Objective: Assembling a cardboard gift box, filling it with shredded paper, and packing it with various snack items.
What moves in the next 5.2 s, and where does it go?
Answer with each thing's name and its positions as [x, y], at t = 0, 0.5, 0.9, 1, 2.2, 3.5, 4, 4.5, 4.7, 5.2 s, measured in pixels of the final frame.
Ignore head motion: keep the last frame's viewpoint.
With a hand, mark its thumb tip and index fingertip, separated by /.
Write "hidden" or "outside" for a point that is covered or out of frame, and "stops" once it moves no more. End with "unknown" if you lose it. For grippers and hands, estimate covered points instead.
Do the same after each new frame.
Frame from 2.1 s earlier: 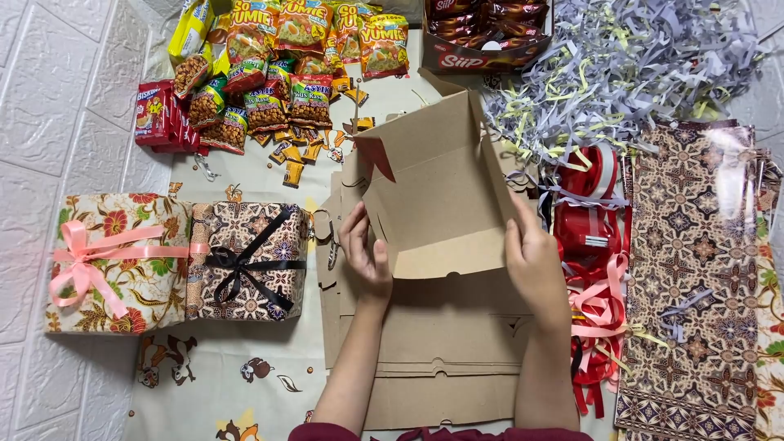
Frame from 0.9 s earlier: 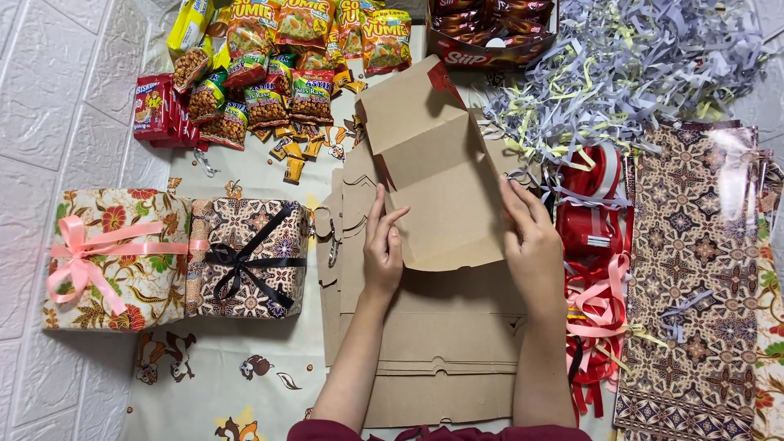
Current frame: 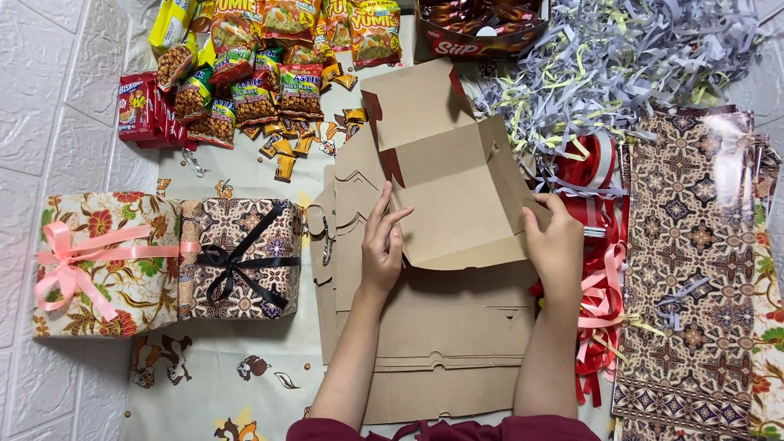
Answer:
right hand: [523, 215]/[531, 202] [523, 244]/[521, 229] [517, 230]/[515, 222] [524, 221]/[525, 217] [528, 208]/[531, 199] [499, 207]/[507, 207] [510, 204]/[517, 201] [519, 206]/[515, 192] [502, 217]/[507, 195] [503, 207]/[509, 195]

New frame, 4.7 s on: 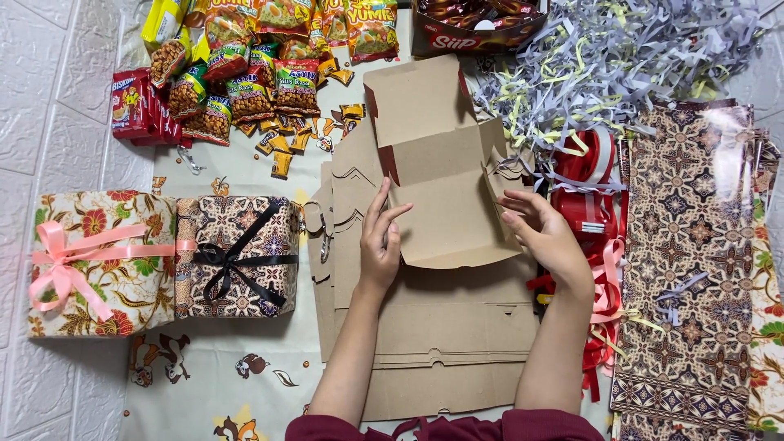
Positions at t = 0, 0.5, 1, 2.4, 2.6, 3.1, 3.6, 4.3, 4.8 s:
left hand: [394, 226]/[412, 208] [394, 225]/[412, 209] [396, 224]/[403, 196] [381, 230]/[373, 202] [374, 226]/[370, 198] [368, 227]/[365, 201] [377, 226]/[377, 200] [379, 219]/[381, 192] [377, 217]/[383, 187]
right hand: [501, 213]/[506, 191] [502, 203]/[508, 191] [520, 192]/[510, 181] [507, 228]/[501, 206] [518, 239]/[510, 209] [545, 258]/[535, 227] [494, 231]/[478, 220] [405, 178]/[400, 140] [390, 201]/[392, 176]

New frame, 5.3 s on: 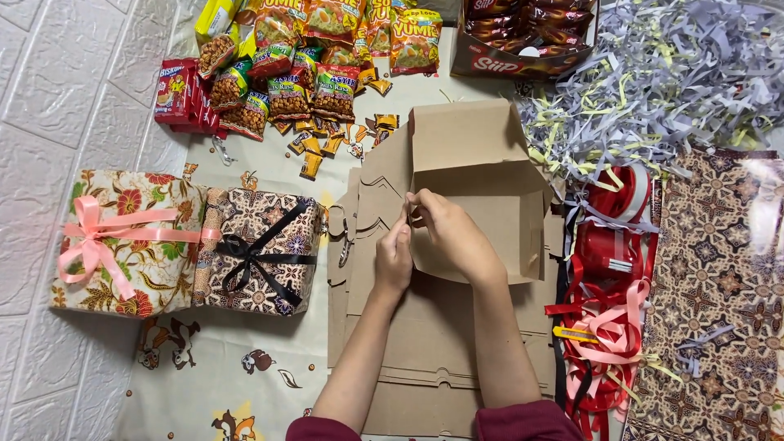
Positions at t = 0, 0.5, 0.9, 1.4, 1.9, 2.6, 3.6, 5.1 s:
left hand: [405, 228]/[422, 237] [404, 232]/[411, 211] [409, 234]/[407, 204] [407, 233]/[407, 204] [408, 231]/[409, 206] [411, 230]/[406, 207] [413, 229]/[411, 203] [414, 230]/[412, 201]
right hand: [427, 213]/[414, 209] [442, 216]/[416, 226] [438, 218]/[415, 218] [543, 224]/[565, 201] [538, 209]/[563, 177] [554, 203]/[538, 182] [550, 192]/[545, 173] [542, 206]/[541, 184]

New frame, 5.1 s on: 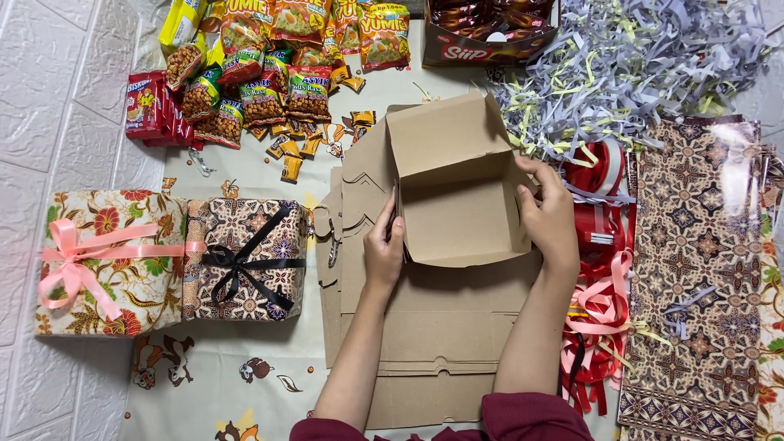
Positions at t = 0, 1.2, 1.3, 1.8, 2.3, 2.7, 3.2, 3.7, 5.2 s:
brown cardboard gift box: [457, 189] [448, 201] [453, 200] [436, 198] stops
bunch of shredded paper: hidden hidden hidden hidden hidden hidden [595, 67] [643, 48] [536, 0]
left hand: [399, 222]/[395, 194] [390, 227]/[388, 194] [395, 231]/[392, 197] [381, 222]/[369, 186] [351, 233]/[347, 215] [353, 233]/[360, 219] [351, 237]/[359, 218] [358, 246]/[366, 228] [526, 18]/[546, 5]
right hand: [521, 187]/[518, 165] [512, 190]/[521, 150] [519, 191]/[528, 151] [493, 191]/[500, 153] [586, 175]/[592, 154] [608, 86]/[646, 39] [602, 83]/[597, 68] [627, 83]/[695, 11] [610, 99]/[600, 82]

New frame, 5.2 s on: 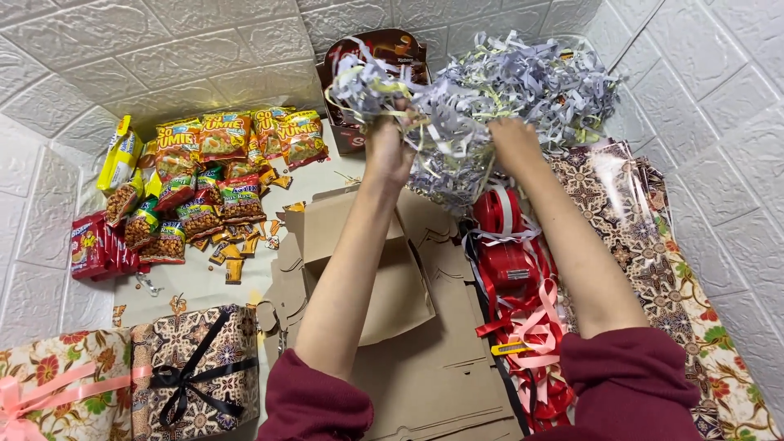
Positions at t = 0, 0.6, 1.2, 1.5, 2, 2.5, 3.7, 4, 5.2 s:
bunch of shredded paper: [392, 98] [161, 138] [323, 244] [363, 291] [357, 312] [373, 307] [347, 303] [344, 295] [351, 291]
left hand: [390, 111]/[401, 100] [112, 97]/[165, 111] [325, 254]/[328, 269] [367, 299]/[352, 259] [329, 314]/[332, 280] [359, 289]/[369, 285] [323, 284]/[320, 271] [323, 282]/[324, 267] [364, 328]/[368, 309]
right hand: [502, 145]/[491, 133] [524, 184]/[528, 148] [420, 252]/[406, 242] [396, 282]/[387, 280] [368, 316]/[361, 306] [389, 291]/[376, 279] [360, 288]/[339, 268] [345, 324]/[338, 299] [372, 294]/[348, 282]

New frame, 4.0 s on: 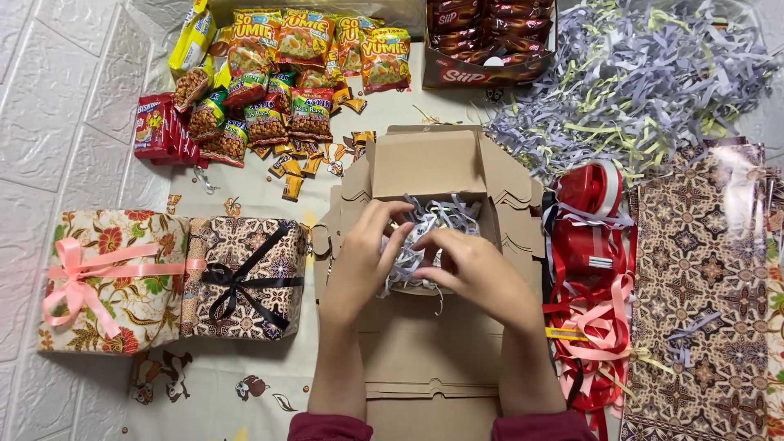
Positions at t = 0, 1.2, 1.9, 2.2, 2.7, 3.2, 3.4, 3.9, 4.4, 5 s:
left hand: [410, 223]/[412, 208] [431, 281]/[435, 263] [415, 255]/[424, 230] [412, 248]/[421, 225] [417, 260]/[427, 248] [427, 268]/[420, 265] [432, 264]/[426, 249] [430, 265]/[422, 252] [414, 233]/[416, 224] [405, 227]/[409, 220]
right hand: [419, 273]/[417, 245] [448, 248]/[426, 230] [425, 268]/[414, 234] [455, 255]/[457, 251] [439, 250]/[433, 242] [443, 238]/[402, 237] [443, 230]/[429, 221] [440, 241]/[430, 236] [446, 226]/[439, 207] [427, 255]/[424, 235]

